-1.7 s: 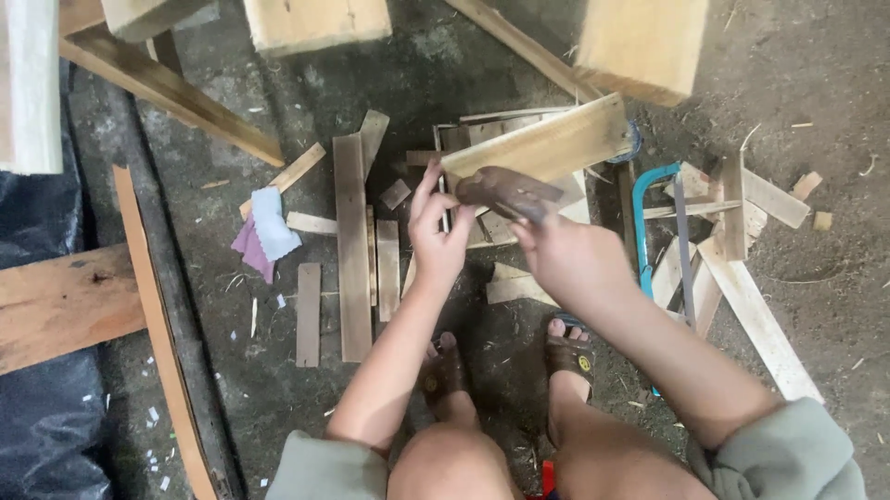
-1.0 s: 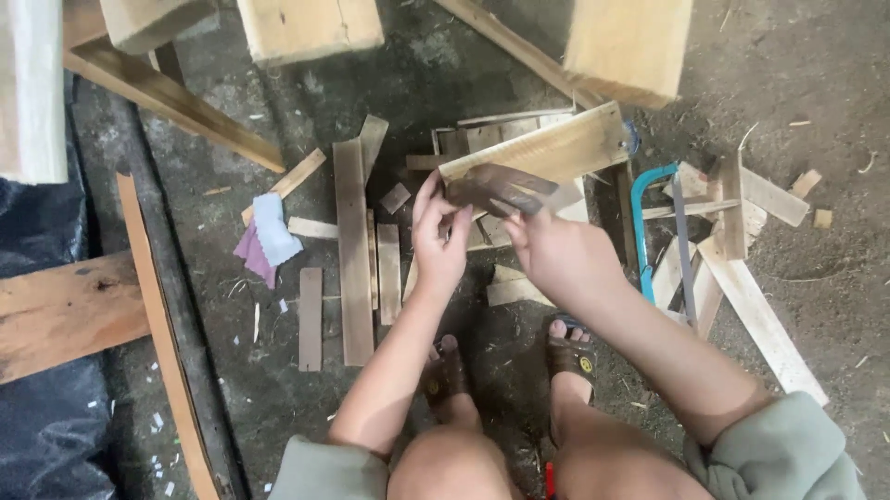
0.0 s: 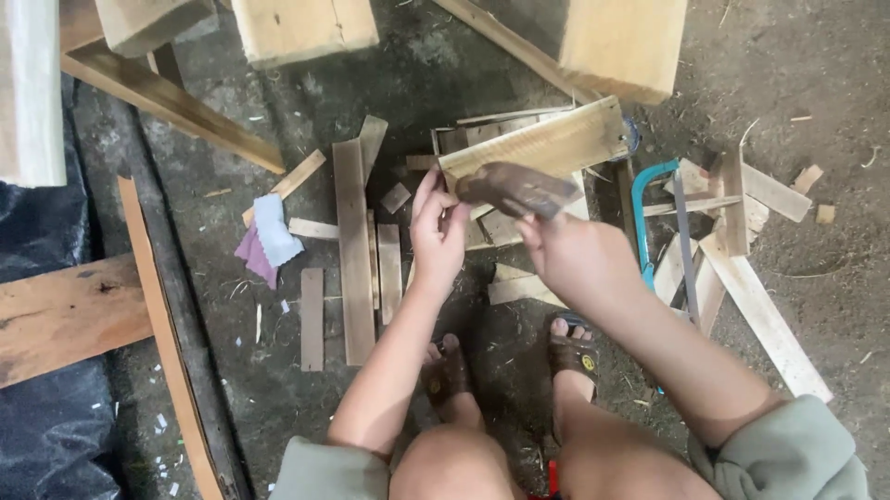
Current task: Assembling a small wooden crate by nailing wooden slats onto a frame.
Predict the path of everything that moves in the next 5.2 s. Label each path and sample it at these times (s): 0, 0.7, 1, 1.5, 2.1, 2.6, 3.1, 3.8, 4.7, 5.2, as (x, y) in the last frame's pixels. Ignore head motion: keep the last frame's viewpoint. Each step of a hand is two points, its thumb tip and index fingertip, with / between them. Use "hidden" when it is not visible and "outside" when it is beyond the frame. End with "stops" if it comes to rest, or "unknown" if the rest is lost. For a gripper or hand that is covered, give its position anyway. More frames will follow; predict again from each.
claw hammer: (519, 193) (506, 200) (512, 194) (521, 190) (510, 190) (519, 189) (516, 195) (522, 186) (520, 187) (558, 167)
right hand: (518, 225)/(548, 238) (506, 234)/(536, 223) (505, 226)/(541, 220) (518, 226)/(545, 231) (514, 226)/(538, 229) (519, 227)/(546, 238) (514, 231)/(538, 240) (529, 229)/(549, 238) (517, 233)/(536, 234) (559, 207)/(579, 212)

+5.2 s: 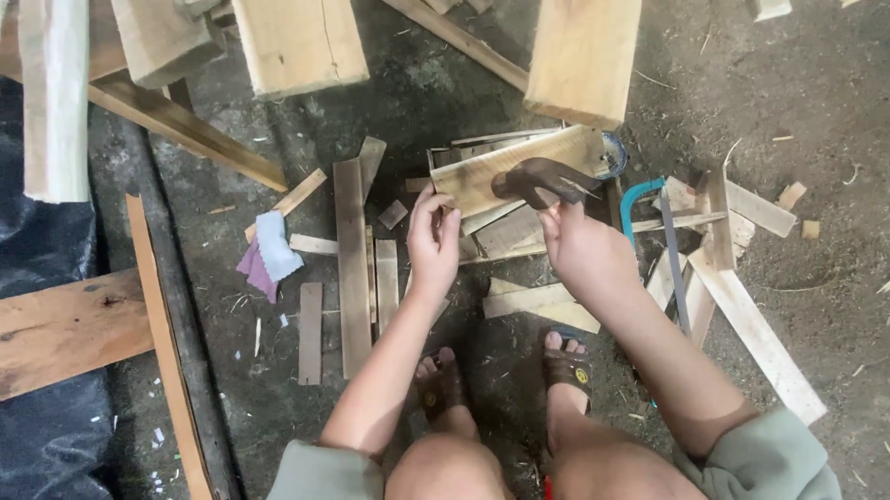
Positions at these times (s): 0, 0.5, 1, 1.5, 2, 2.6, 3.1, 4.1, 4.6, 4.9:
claw hammer: (545, 183) (545, 184) (546, 185) (550, 187) (556, 193) (540, 194) (491, 218) (451, 199) (455, 205) (467, 199)
left hand: (454, 213)/(450, 203) (442, 209)/(454, 207) (470, 244)/(422, 157) (468, 222)/(449, 179) (474, 220)/(456, 182) (472, 228)/(442, 166) (466, 223)/(441, 164) (475, 226)/(448, 170) (471, 228)/(449, 169) (478, 221)/(449, 168)
right hand: (546, 221)/(566, 226) (547, 222)/(568, 226) (546, 222)/(567, 227) (550, 221)/(569, 228) (555, 230)/(572, 236) (547, 228)/(567, 233) (501, 249)/(527, 253) (486, 224)/(498, 219) (484, 232)/(496, 213) (499, 231)/(511, 217)

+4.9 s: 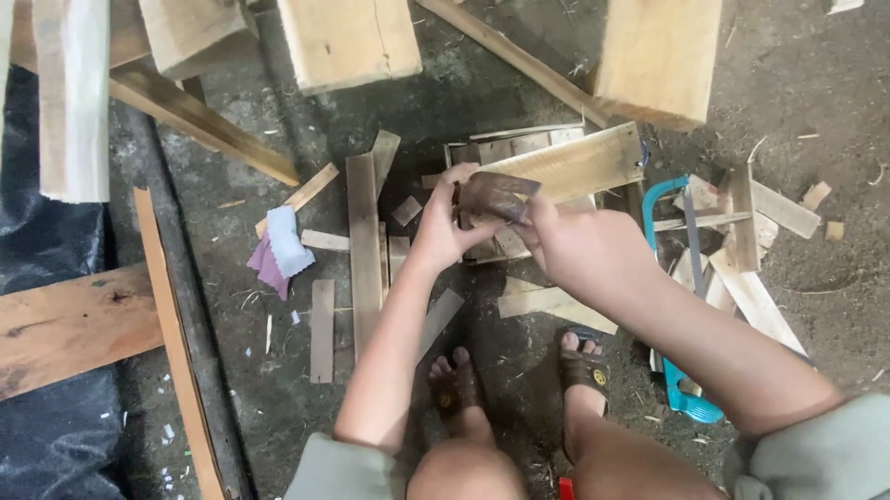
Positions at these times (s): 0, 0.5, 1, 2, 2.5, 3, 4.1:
claw hammer: (499, 199) (522, 202) (528, 194) (501, 199) (555, 178) (552, 179) (515, 191)
left hand: (505, 221)/(475, 164) (506, 222)/(476, 163) (500, 222)/(473, 165) (509, 224)/(476, 169) (500, 227)/(464, 157) (481, 209)/(482, 186) (482, 209)/(482, 204)
right hand: (534, 232)/(546, 218) (549, 245)/(569, 232) (547, 230)/(571, 224) (527, 232)/(542, 219) (564, 216)/(583, 205) (565, 217)/(585, 211) (528, 228)/(549, 216)

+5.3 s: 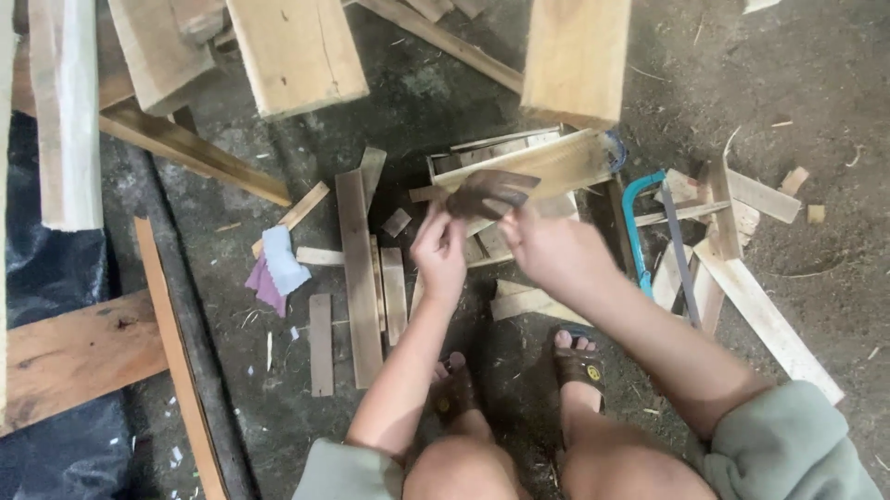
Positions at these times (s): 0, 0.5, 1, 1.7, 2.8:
claw hammer: (494, 196) (493, 194) (518, 169) (534, 161) (537, 158)
right hand: (492, 226)/(516, 227) (502, 228)/(526, 224) (521, 209)/(545, 210) (537, 199)/(562, 203) (539, 191)/(563, 195)

